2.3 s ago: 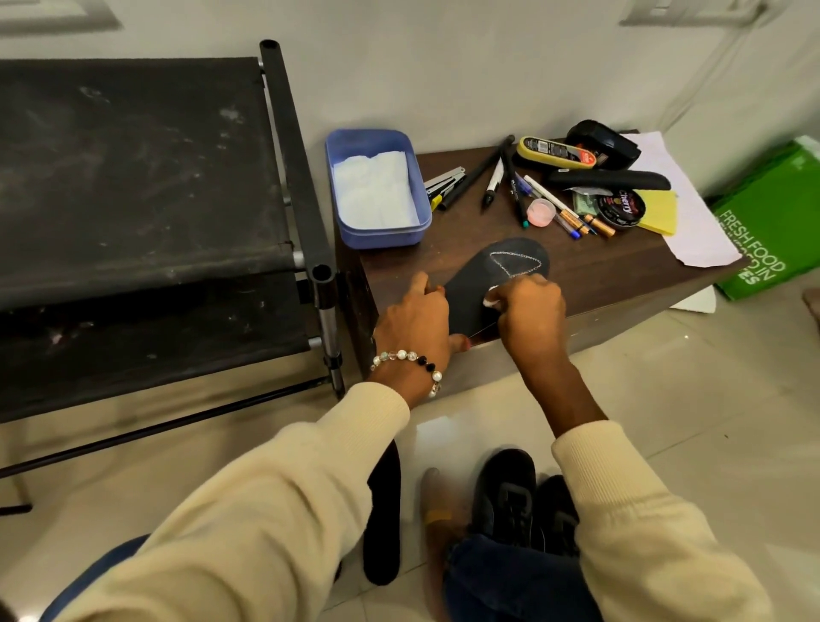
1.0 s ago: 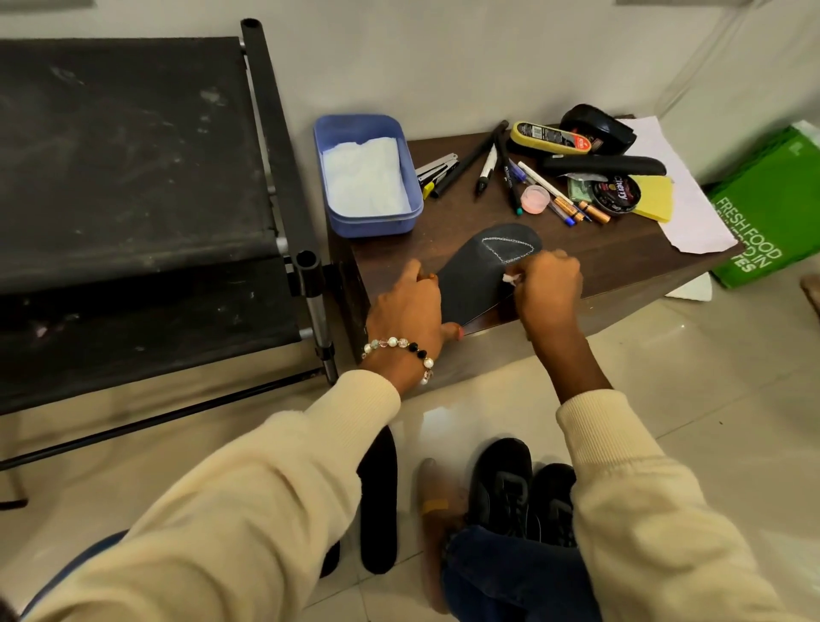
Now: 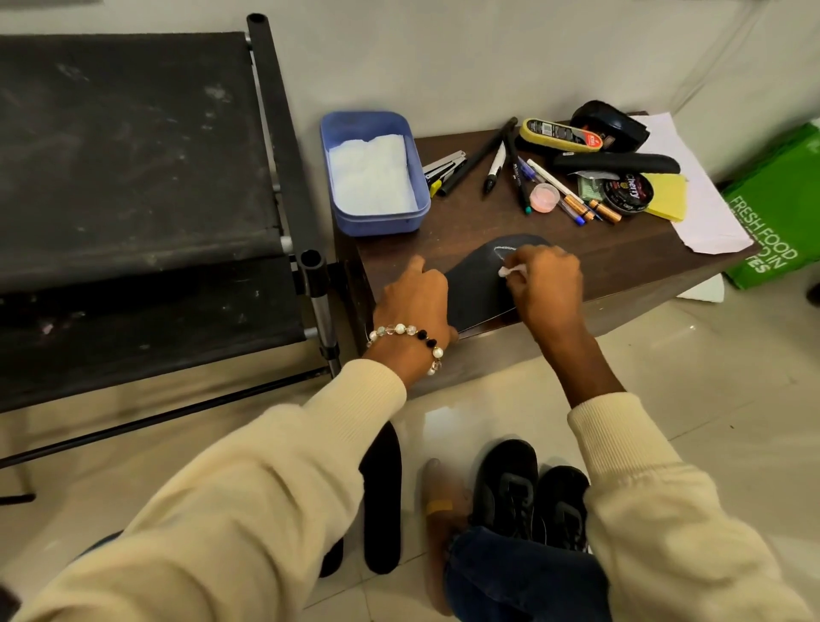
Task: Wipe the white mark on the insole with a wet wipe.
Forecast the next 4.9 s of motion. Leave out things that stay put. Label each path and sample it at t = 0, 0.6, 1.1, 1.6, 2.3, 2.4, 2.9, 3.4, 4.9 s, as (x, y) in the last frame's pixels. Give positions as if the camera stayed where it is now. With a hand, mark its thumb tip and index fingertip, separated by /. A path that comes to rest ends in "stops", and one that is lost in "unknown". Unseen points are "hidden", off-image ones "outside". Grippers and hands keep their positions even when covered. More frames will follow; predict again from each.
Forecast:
crumpled white wet wipe: (510, 271) (473, 278) (484, 275) (487, 268) (512, 290) (526, 282) (522, 283) (537, 294) (543, 270)
right hand: (516, 260)/(513, 247) (483, 284)/(476, 263) (497, 267)/(495, 253) (503, 265)/(497, 258) (523, 287)/(514, 282) (537, 283)/(528, 276) (534, 283)/(528, 273) (538, 284)/(531, 270) (560, 278)/(546, 264)

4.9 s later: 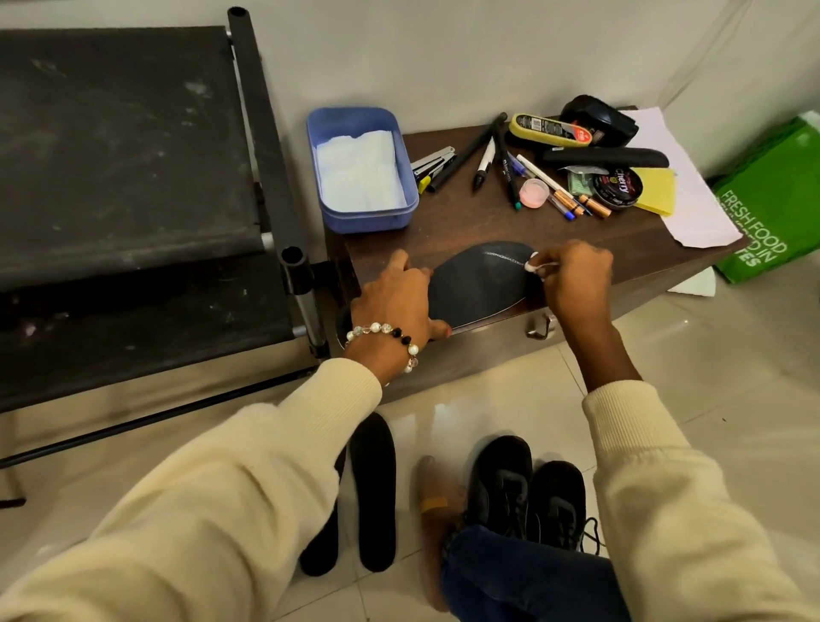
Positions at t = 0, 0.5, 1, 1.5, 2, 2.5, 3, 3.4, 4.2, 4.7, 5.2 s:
black insole with small white mark: (448, 290) (448, 290) (448, 291) (447, 290) (447, 290) (443, 294) (438, 299) (436, 300) (442, 295) (459, 323) (89, 431)
crumpled white wet wipe: (533, 265) (522, 257) (513, 252) (502, 251) (492, 256) (510, 244) (443, 280) (439, 277) (450, 320) (498, 377) (216, 619)
left hand: (450, 327)/(427, 273) (450, 328)/(427, 274) (450, 327)/(427, 277) (450, 328)/(426, 275) (451, 328)/(426, 278) (422, 347)/(400, 298) (433, 345)/(405, 291) (432, 332)/(410, 287) (437, 337)/(405, 285) (470, 408)/(401, 335) outside/(23, 517)
right hand: (550, 273)/(537, 259) (538, 268)/(533, 251) (530, 260)/(526, 241) (513, 257)/(514, 243) (503, 259)/(506, 252) (525, 256)/(521, 238) (462, 285)/(440, 267) (455, 294)/(443, 289) (469, 321)/(449, 309) (511, 326)/(495, 349) (152, 523)/(130, 559)

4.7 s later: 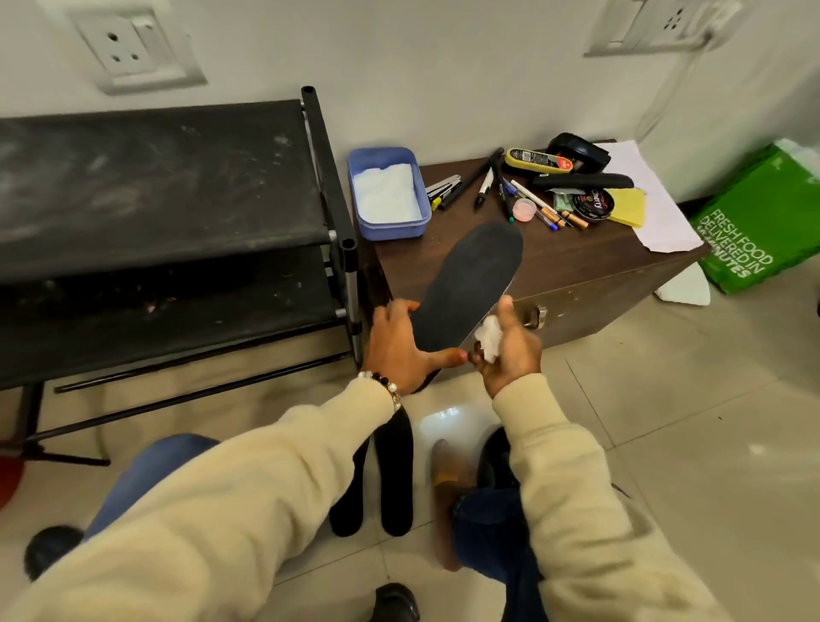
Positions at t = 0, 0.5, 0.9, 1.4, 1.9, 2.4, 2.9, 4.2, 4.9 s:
black insole with small white mark: (459, 298) (265, 313) outside (90, 526) (122, 527) (116, 511) stops
black insole with white scribbles: (54, 551) (54, 551) (54, 551) (54, 551) (54, 551) (52, 588) outside (489, 273) (462, 272)
crumpled white wet wipe: (488, 337) (321, 415) (38, 459) (136, 511) (169, 520) (141, 599) (31, 555) (502, 328) (489, 296)
left hand: (467, 356)/(418, 309) (203, 385)/(217, 370) outside (94, 569)/(96, 558) (125, 570)/(117, 567) (88, 613)/(80, 618) outside (444, 348)/(412, 284) (434, 322)/(401, 266)
right hand: (497, 301)/(485, 316) (294, 358)/(285, 373) outside (101, 523)/(113, 520) (141, 518)/(158, 508) (115, 607)/(112, 587) (2, 568)/(3, 560) (493, 302)/(497, 307) (488, 276)/(490, 273)

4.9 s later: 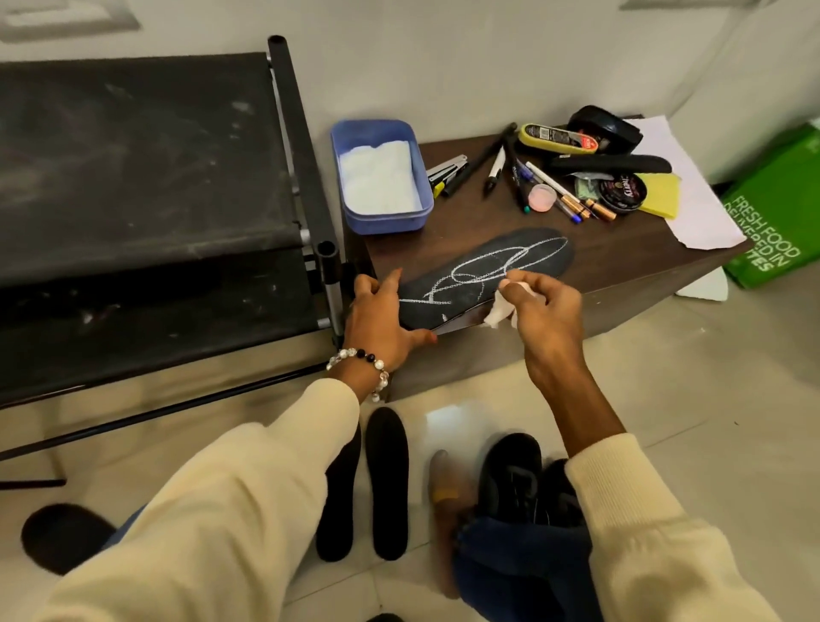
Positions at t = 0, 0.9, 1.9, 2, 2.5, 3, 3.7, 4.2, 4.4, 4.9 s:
crumpled white wet wipe: (504, 307) (445, 328) (419, 321) (421, 319) (410, 312) (408, 307) (402, 297) (415, 292) (427, 310) (432, 313)
left hand: (436, 337)/(395, 266) (421, 325)/(401, 274) (422, 328)/(399, 279) (427, 330)/(402, 281) (420, 325)/(401, 280) (427, 330)/(402, 284) (423, 322)/(399, 284) (427, 328)/(398, 281) stops
right hand: (503, 282)/(505, 278) (469, 345)/(436, 321) (426, 322)/(406, 315) (422, 318)/(408, 312) (403, 309)/(410, 283) (405, 306)/(410, 285) (400, 293)/(408, 277) (412, 292)/(419, 275) (429, 315)/(427, 293) (436, 318)/(433, 297)

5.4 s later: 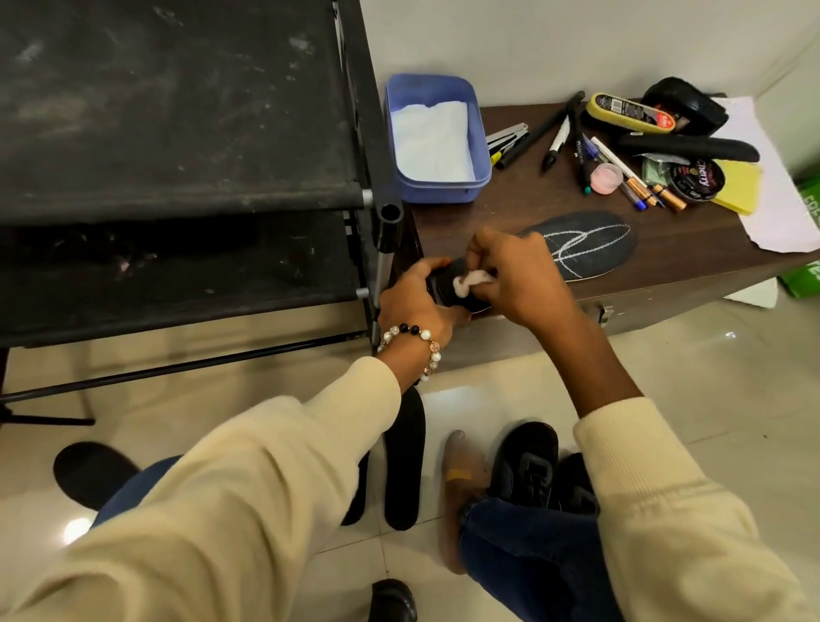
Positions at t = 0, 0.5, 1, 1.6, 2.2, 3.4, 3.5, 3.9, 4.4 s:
crumpled white wet wipe: (470, 281) (489, 264) (485, 290) (515, 278) (474, 283) (479, 260) (478, 260) (476, 263) (474, 266)
left hand: (471, 307)/(446, 258) (468, 307)/(445, 255) (463, 295)/(450, 262) (463, 293)/(445, 261) (462, 294)/(450, 271) (460, 294)/(448, 271) (461, 292)/(449, 269) (448, 285)/(445, 273) (461, 294)/(448, 272)
right hand: (469, 283)/(474, 264) (489, 264)/(485, 256) (494, 286)/(476, 268) (527, 276)/(511, 262) (488, 280)/(478, 263) (495, 263)/(486, 250) (484, 269)/(476, 257) (471, 272)/(461, 263) (491, 278)/(475, 256)

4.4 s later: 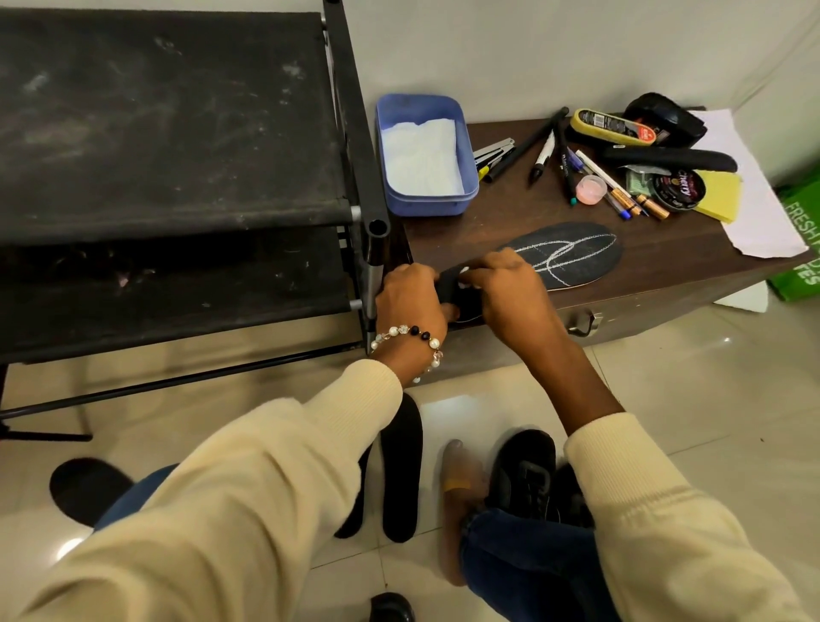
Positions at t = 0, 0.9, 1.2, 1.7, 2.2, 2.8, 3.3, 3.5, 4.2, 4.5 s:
crumpled white wet wipe: (464, 276) (489, 293) (499, 298) (482, 284) (467, 275) (496, 261) (490, 260) (464, 281) (515, 290) (480, 300)
left hand: (452, 303)/(439, 282) (455, 303)/(438, 280) (455, 303)/(439, 282) (457, 304)/(450, 267) (454, 303)/(446, 266) (455, 302)/(442, 260) (455, 300)/(444, 260) (452, 298)/(444, 266) (454, 303)/(447, 267) (462, 299)/(446, 277)
right hand: (481, 287)/(464, 266) (511, 329)/(493, 308) (522, 331)/(499, 308) (489, 288)/(479, 272) (479, 276)/(472, 265) (507, 261)/(500, 247) (500, 271)/(491, 261) (484, 312)/(469, 296) (532, 293)/(512, 277) (505, 316)/(481, 304)

